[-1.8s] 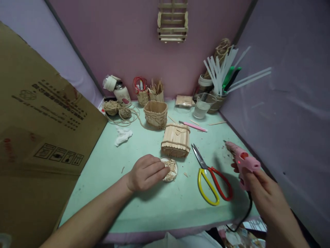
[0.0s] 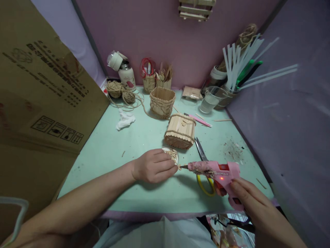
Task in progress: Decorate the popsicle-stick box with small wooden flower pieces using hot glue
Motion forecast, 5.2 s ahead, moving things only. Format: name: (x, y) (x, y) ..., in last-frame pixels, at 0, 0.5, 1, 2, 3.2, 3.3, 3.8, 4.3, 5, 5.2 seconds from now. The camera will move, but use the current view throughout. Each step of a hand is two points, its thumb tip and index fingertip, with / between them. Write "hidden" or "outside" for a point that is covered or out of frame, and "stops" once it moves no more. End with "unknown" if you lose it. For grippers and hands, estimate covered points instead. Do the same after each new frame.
pink hot glue gun: (221, 175) (221, 173) (231, 162) hidden hidden hidden (231, 165) stops
small wooden petal piece: (178, 167) (179, 167) (183, 143) (193, 143) (189, 125) stops
left hand: (175, 169)/(176, 170) (174, 170)/(176, 170) (183, 141)/(182, 143) (196, 139)/(191, 139) (175, 126)/(183, 112) stops
right hand: (227, 180)/(220, 181) (226, 180)/(219, 186) (228, 164)/(233, 164) (199, 140)/(195, 138) (191, 126)/(190, 128) (191, 126)/(190, 128) (191, 127)/(190, 128) (194, 128)/(190, 125) (191, 131)/(187, 125) (191, 131)/(187, 125)

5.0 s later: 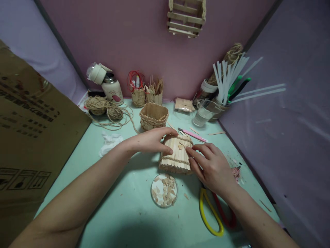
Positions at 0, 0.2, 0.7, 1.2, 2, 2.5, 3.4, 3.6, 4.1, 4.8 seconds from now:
left hand: (172, 152)/(180, 135) (171, 152)/(179, 135) (171, 153)/(179, 135) (172, 152)/(179, 134) (172, 152)/(179, 134) (170, 173)/(182, 131) (164, 163)/(176, 124) (156, 149)/(168, 117) (160, 158)/(169, 123) (168, 173)/(181, 130)
right hand: (191, 157)/(185, 150) (191, 157)/(185, 150) (190, 157)/(185, 149) (198, 161)/(194, 143) (193, 160)/(188, 148) (192, 173)/(201, 149) (187, 196)/(186, 199) (184, 194)/(182, 196) (191, 181)/(192, 171) (188, 169)/(191, 152)

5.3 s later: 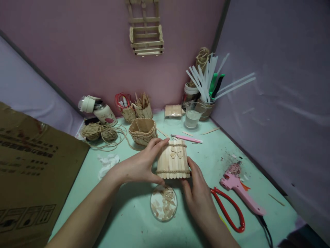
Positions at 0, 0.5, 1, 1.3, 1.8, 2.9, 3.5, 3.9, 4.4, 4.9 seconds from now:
left hand: (164, 183)/(170, 139) (160, 182)/(174, 149) (160, 179)/(174, 153) (159, 178)/(174, 152) (165, 179)/(173, 151) (164, 179)/(174, 150) (164, 181)/(172, 144) (157, 169)/(158, 149) (142, 178)/(145, 184) (157, 204)/(156, 185)
right hand: (185, 176)/(186, 158) (184, 178)/(187, 158) (185, 178)/(187, 157) (184, 176)/(186, 157) (184, 175)/(186, 156) (183, 175)/(185, 156) (182, 175)/(186, 157) (183, 177)/(191, 159) (210, 201)/(203, 208) (188, 202)/(183, 196)

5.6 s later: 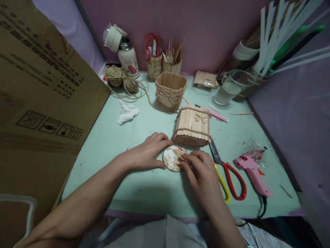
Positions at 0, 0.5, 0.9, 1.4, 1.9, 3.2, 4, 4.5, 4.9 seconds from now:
left hand: (166, 166)/(177, 146) (167, 166)/(176, 146) (167, 166)/(176, 146) (166, 165)/(176, 147) (167, 166)/(176, 147) (166, 165)/(176, 145) (172, 81)/(175, 85) (173, 91)/(177, 91) (175, 84)/(176, 86)
right hand: (184, 161)/(182, 158) (189, 157)/(187, 155) (179, 164)/(180, 154) (174, 167)/(174, 158) (175, 167)/(174, 158) (193, 166)/(188, 162) unknown

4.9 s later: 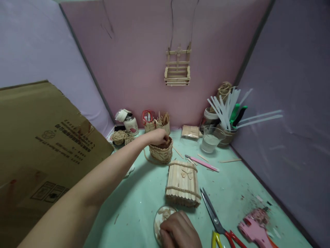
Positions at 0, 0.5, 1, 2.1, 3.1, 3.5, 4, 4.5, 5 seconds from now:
scissors with red and yellow handles: (221, 232) (221, 232) (221, 232) hidden outside outside outside outside outside
flat wooden popsicle stick: hidden (164, 139) (149, 154) outside outside outside outside outside outside
left hand: (165, 143)/(166, 144) (166, 134)/(162, 135) (149, 142)/(150, 141) outside outside outside outside outside outside

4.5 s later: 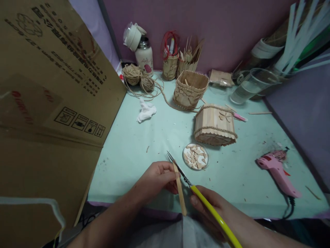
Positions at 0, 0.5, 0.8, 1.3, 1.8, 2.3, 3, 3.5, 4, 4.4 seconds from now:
scissors with red and yellow handles: (193, 189) (195, 190) (195, 190) (193, 190) (206, 201) (212, 197) (216, 196) (247, 168) (242, 161) (238, 163)
flat wooden popsicle stick: (180, 189) (180, 192) (180, 193) (178, 193) (166, 183) (166, 155) (169, 155) (195, 196) (198, 191) (196, 179)
small wooden stick-tip offcut: hidden hidden hidden (171, 157) (171, 157) (170, 158) (173, 158) (210, 179) stops
left hand: (183, 174)/(180, 178) (185, 180)/(181, 183) (184, 178)/(181, 182) (182, 179)/(178, 185) (166, 172)/(164, 176) (169, 158)/(170, 156) (172, 156)/(172, 160) (210, 178)/(208, 182) (216, 178)/(209, 181) (220, 177)/(203, 180)
right hand: (184, 196)/(191, 207) (187, 198)/(193, 211) (184, 195)/(193, 210) (181, 199)/(189, 212) (202, 205)/(205, 221) (209, 202)/(208, 219) (212, 201)/(212, 220) (214, 174)/(221, 171) (216, 169)/(224, 167) (213, 171)/(219, 167)

